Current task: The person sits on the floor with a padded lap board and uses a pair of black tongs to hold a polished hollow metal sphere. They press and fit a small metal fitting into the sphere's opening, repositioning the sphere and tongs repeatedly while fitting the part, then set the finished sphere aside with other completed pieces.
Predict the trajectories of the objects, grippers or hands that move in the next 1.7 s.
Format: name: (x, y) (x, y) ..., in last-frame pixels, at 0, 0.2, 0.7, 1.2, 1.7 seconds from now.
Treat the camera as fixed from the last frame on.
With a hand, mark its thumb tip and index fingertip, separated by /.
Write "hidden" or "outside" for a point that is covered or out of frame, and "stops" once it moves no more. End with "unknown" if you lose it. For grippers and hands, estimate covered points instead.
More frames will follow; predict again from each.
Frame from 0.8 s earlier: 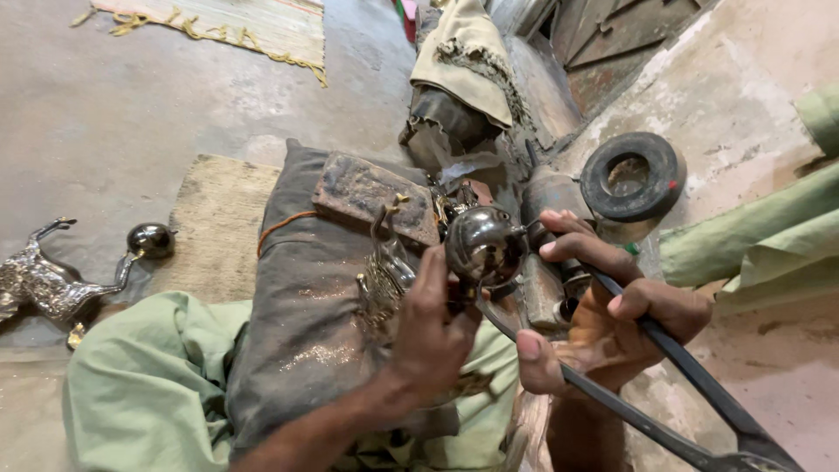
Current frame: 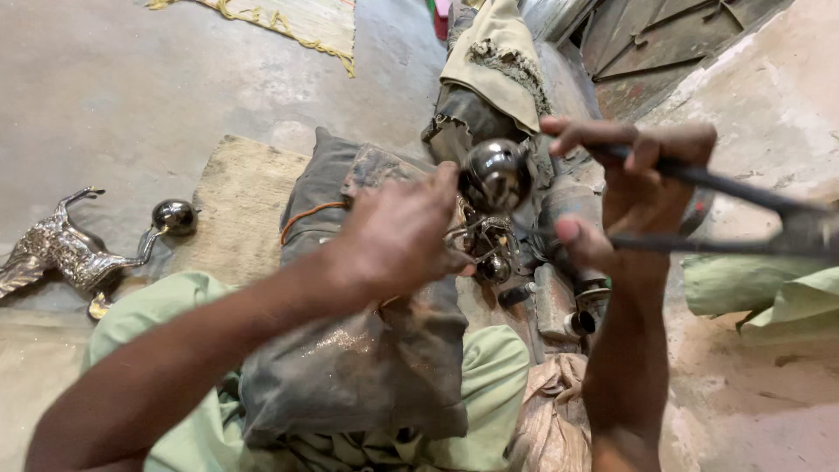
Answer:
black metal tongs: (695, 190) (657, 132) (653, 130) (591, 289) (559, 346)
metal horse figurine with polished sphere: (419, 236) (402, 226) (283, 182) (114, 217) (115, 240)
left hand: (445, 260)/(429, 198) (410, 185)/(419, 159) (316, 128)/(340, 81) (148, 173)/(182, 164) (171, 189)/(176, 181)
right hand: (565, 218)/(636, 157) (540, 162)/(600, 98) (614, 141)/(631, 99) (567, 292)/(567, 270) (544, 344)/(540, 331)

